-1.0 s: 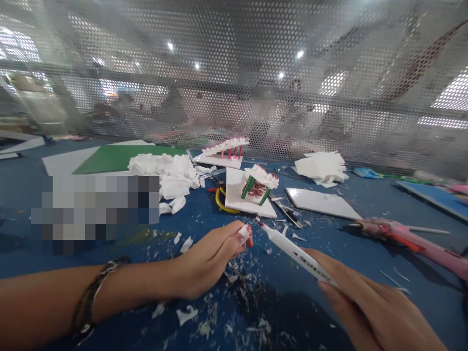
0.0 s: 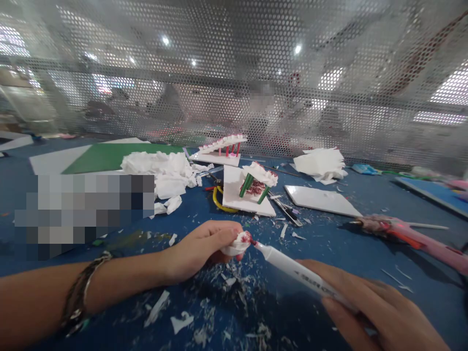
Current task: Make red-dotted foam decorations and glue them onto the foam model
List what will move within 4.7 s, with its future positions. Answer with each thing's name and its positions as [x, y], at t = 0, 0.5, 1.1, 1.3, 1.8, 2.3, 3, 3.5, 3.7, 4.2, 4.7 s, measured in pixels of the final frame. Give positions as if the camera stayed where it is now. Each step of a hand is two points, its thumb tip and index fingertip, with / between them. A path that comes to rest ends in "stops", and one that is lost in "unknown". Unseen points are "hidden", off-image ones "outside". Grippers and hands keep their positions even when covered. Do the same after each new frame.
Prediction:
white marker with red tip: [306, 277] [298, 276] [301, 273] [304, 265] [302, 261] [302, 265] [298, 274] [295, 274] [289, 276] [294, 264] [298, 264]
left hand: [246, 231]/[237, 253] [244, 237]/[233, 255] [248, 234]/[240, 256] [252, 252]/[240, 261] [247, 240]/[235, 273] [245, 241]/[230, 267] [247, 238]/[231, 262] [247, 242]/[233, 266] [247, 240]/[234, 260] [246, 242]/[229, 267] [245, 241]/[231, 265]
right hand: [329, 293]/[294, 270] [324, 295]/[291, 274] [328, 290]/[293, 266] [330, 286]/[297, 262] [328, 287]/[295, 261] [326, 285]/[294, 264] [328, 291]/[296, 266] [323, 290]/[293, 265] [319, 291]/[289, 266] [322, 280]/[294, 257] [328, 285]/[298, 259]

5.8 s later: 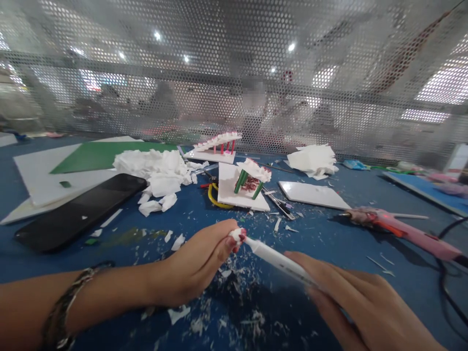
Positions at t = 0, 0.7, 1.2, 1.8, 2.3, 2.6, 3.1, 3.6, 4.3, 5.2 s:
white marker with red tip: [289, 267] [291, 265] [290, 265] [295, 250] [290, 260] [292, 257] [293, 251] [290, 260] [292, 250] [290, 258]
left hand: [236, 236]/[236, 256] [236, 234]/[233, 255] [236, 236]/[233, 255] [235, 230]/[238, 236] [237, 234]/[238, 239] [236, 232]/[234, 242] [239, 237]/[231, 254] [238, 235]/[227, 255] [237, 232]/[224, 254] [236, 229]/[226, 251]
right hand: [317, 277]/[288, 255] [318, 279]/[290, 252] [322, 281]/[291, 253] [322, 273]/[293, 244] [322, 277]/[294, 250] [321, 279]/[294, 251] [322, 276]/[294, 251] [324, 286]/[294, 257] [319, 269]/[294, 247] [321, 282]/[294, 254]

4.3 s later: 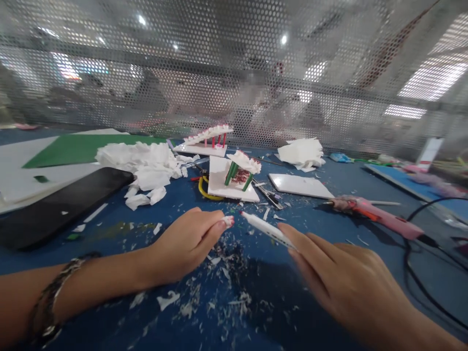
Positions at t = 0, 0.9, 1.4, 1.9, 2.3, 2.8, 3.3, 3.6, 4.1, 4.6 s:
white marker with red tip: [278, 235] [276, 242] [283, 237] [281, 255] [276, 251] [278, 243] [286, 234] [281, 245] [280, 237] [274, 244]
folded white tissue piece: [227, 221] [227, 218] [223, 229] [219, 241] [216, 239] [216, 238] [215, 222] [212, 241] [209, 238] [212, 236]
left hand: [226, 221]/[214, 242] [225, 217]/[216, 239] [233, 242]/[214, 246] [231, 231]/[222, 263] [231, 224]/[220, 261] [229, 222]/[220, 256] [231, 220]/[223, 244] [230, 224]/[223, 250] [223, 232]/[215, 245] [221, 238]/[213, 249]
right hand: [301, 250]/[280, 232] [302, 261]/[280, 239] [306, 258]/[285, 235] [306, 275]/[278, 247] [304, 268]/[279, 245] [301, 258]/[275, 237] [305, 251]/[281, 229] [304, 260]/[276, 238] [298, 256]/[273, 237] [297, 259]/[273, 236]

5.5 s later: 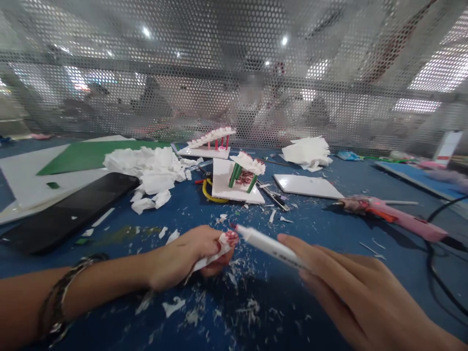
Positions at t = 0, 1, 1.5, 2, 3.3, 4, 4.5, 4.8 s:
white marker with red tip: [284, 253] [287, 248] [291, 271] stops
folded white tissue piece: [217, 251] [235, 259] [241, 298] [228, 290] [212, 240] [210, 240] [195, 247] [207, 251]
scissors with yellow and red handles: [209, 188] [209, 188] [209, 188] [209, 188] [307, 201] [280, 264] [290, 252] [281, 230]
left hand: [228, 246]/[211, 264] [236, 271]/[221, 280] [240, 294]/[213, 311] [235, 287]/[207, 296] [236, 237]/[226, 244] [221, 242]/[219, 266] [217, 209]/[224, 235] [217, 223]/[230, 250]
right hand: [306, 265]/[278, 240] [291, 253]/[280, 249] [257, 229]/[252, 230] [224, 200]/[218, 196] [273, 211]/[279, 214] [254, 309]/[267, 253] [261, 278]/[280, 255] [277, 236]/[286, 224]

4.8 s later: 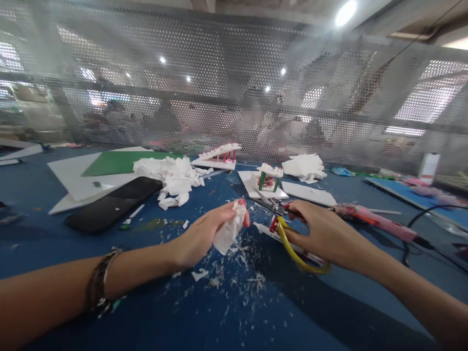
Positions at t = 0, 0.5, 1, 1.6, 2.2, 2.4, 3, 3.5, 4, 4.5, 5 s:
folded white tissue piece: [230, 228] [245, 240] [251, 250] [255, 246] [259, 250] [258, 241] [240, 223] [234, 207] [243, 212] [249, 218] [249, 221]
scissors with yellow and red handles: [282, 222] [285, 227] [289, 221] [289, 221] [289, 221] [289, 221] [283, 226] [284, 239] [278, 249] [276, 257] [276, 258]
left hand: [237, 209]/[246, 228] [257, 240]/[252, 228] [257, 252]/[255, 251] [263, 251]/[259, 241] [266, 250]/[258, 270] [260, 240]/[252, 260] [247, 218]/[246, 231] [236, 206]/[239, 221] [245, 215]/[247, 229] [248, 224]/[258, 230] [244, 226]/[247, 242]
right hand: [279, 226]/[286, 220] [279, 222]/[285, 223] [258, 263]/[254, 250] [272, 258]/[269, 234] [274, 254]/[266, 250] [286, 222]/[281, 211] [286, 234]/[292, 226] [277, 244]/[288, 243] [272, 256]/[281, 252] [268, 264]/[277, 259] [269, 260]/[286, 268]

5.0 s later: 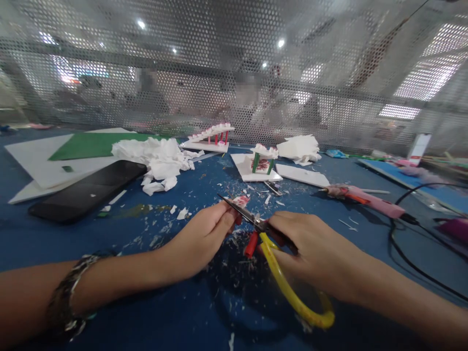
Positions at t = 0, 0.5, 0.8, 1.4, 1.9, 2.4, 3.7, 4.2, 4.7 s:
folded white tissue piece: [238, 204] [242, 210] [240, 209] [222, 198] [191, 179] stops
scissors with yellow and red handles: [267, 242] [271, 239] [271, 237] [284, 217] [316, 188] [322, 186] [216, 185] stops
small red-dotted tissue tip: hidden hidden hidden hidden [253, 184] [248, 179] [216, 220] stops
left hand: [233, 210]/[237, 226] [240, 219]/[248, 234] [239, 217]/[238, 237] [220, 201]/[215, 208] [253, 193]/[255, 182] [252, 183]/[251, 184] [218, 217]/[227, 224] [222, 230]/[227, 231] [221, 228]/[227, 230]
right hand: [259, 243]/[277, 249] [244, 246]/[269, 238] [249, 238]/[272, 238] [264, 218]/[292, 229] [289, 190]/[318, 201] [293, 188]/[321, 201] [250, 185]/[244, 178] [255, 177]/[250, 179] unknown

